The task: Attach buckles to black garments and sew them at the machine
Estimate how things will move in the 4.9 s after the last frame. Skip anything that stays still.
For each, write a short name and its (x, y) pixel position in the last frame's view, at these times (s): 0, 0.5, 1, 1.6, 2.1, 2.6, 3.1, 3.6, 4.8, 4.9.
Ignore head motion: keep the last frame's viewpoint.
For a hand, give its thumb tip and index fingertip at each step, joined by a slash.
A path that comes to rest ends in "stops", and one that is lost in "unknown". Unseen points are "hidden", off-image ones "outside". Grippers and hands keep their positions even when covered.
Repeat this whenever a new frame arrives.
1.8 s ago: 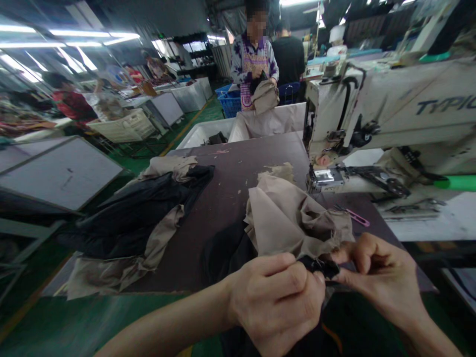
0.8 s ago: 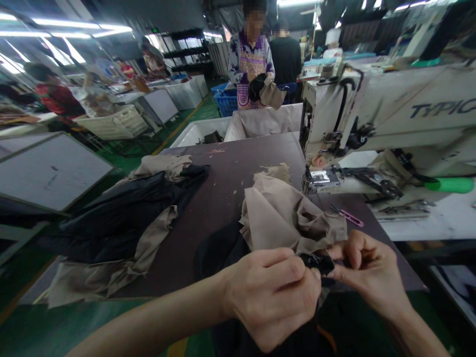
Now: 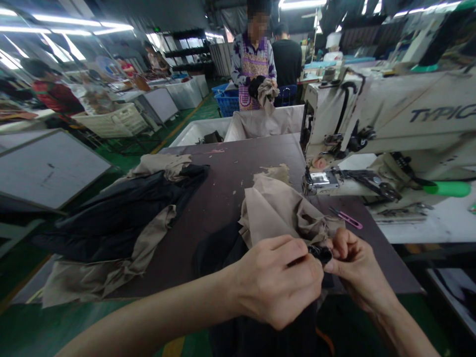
left hand: (318, 284)/(319, 277) (320, 294)/(319, 284) (318, 303)/(318, 291) (307, 272)/(323, 270) (310, 266)/(323, 268) (316, 260)/(316, 258) (312, 264)/(310, 261) (308, 266)/(308, 263) (311, 265)/(315, 262) (310, 265)/(319, 261)
right hand: (324, 271)/(345, 258) (325, 274)/(346, 266) (330, 277)/(351, 272) (327, 268)/(356, 274) (328, 270)/(357, 274) (329, 265)/(362, 277) (330, 266)/(367, 278) (329, 270)/(352, 270) (328, 269)/(327, 266) (327, 269)/(328, 268)

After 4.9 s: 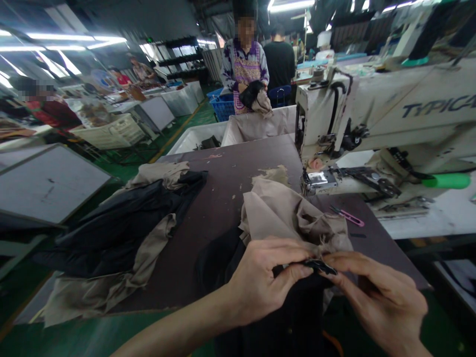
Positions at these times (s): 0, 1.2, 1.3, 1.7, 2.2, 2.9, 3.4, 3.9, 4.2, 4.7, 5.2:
black garment with beige lining: (271, 250) (272, 248) (271, 250) (272, 262) (272, 255) (271, 252) (272, 251) stops
left hand: (311, 270)/(320, 265) (310, 273)/(307, 269) (317, 293)/(309, 279) (312, 325)/(312, 290) (316, 295)/(316, 271) (315, 275)/(317, 268) (314, 271)/(319, 267) (310, 272)/(319, 269) (311, 270)/(317, 268) stops
right hand: (329, 272)/(330, 271) (332, 276)/(330, 271) (338, 284)/(335, 281) (350, 301)/(339, 304) (334, 284)/(331, 281) (330, 278)/(332, 271) (328, 278)/(330, 276) (330, 276)/(330, 274) (330, 272)/(328, 272) (327, 278)/(330, 270) (326, 276)/(325, 271)

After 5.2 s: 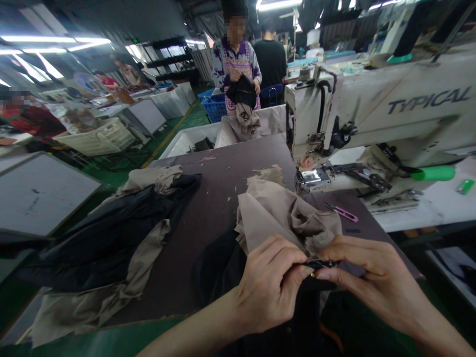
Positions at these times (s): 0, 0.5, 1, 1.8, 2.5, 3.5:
black garment with beige lining: (266, 250) (266, 249) (265, 250) (62, 256) (238, 201) (244, 193)
left hand: (305, 270)/(308, 268) (305, 268)/(308, 268) (307, 268)/(307, 266) (156, 147)/(158, 161) (298, 190)/(296, 196) (300, 183)/(298, 187)
right hand: (321, 275)/(319, 270) (323, 272)/(320, 269) (323, 268)/(312, 267) (198, 161)/(198, 175) (300, 196)/(297, 199) (299, 182)/(297, 187)

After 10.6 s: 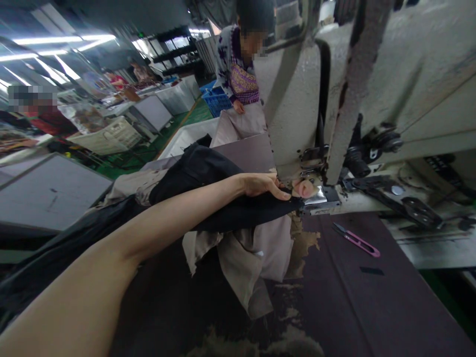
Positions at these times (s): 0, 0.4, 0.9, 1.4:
left hand: (291, 198)/(289, 196) (288, 204)/(286, 200) (290, 208)/(288, 203) (291, 207)/(289, 203)

